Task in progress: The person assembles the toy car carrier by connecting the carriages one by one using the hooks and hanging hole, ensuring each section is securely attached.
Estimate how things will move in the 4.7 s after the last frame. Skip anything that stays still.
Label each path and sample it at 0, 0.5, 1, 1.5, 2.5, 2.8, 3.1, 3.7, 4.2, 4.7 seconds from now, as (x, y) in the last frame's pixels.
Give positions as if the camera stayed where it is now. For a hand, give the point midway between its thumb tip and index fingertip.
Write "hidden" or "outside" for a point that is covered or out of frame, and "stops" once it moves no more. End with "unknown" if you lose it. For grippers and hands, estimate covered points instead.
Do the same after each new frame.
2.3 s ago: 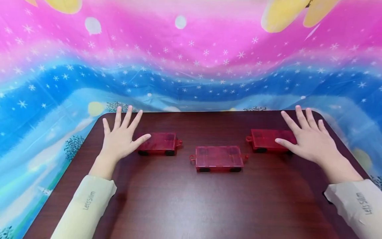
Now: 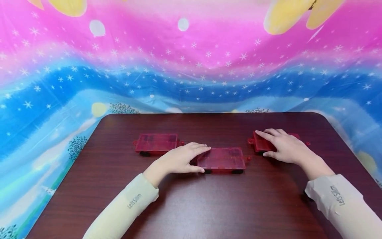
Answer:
red translucent toy carriage: (277, 142) (280, 145) (282, 148) (282, 153) (278, 159) stops
left hand: (209, 160) (210, 161) (210, 162) (210, 162) (208, 162) (207, 162) (201, 158) (175, 144) (170, 144) (170, 144)
right hand: (263, 144) (266, 146) (267, 151) (266, 156) (261, 161) (261, 162) (258, 160) (231, 155) (212, 161) (212, 164)

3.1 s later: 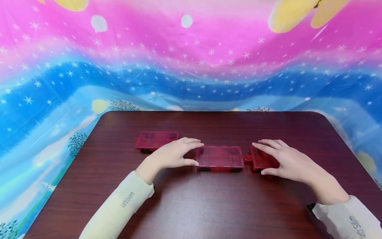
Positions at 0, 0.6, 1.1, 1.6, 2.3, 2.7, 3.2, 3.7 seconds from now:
red translucent toy carriage: (158, 141) (158, 141) (159, 141) (159, 141) (158, 147) (161, 150) (163, 154) (163, 155)
left hand: (203, 156) (176, 142) (171, 142) (171, 142) (171, 148) (174, 152) (177, 156) (178, 158)
right hand: (259, 159) (233, 154) (213, 160) stops

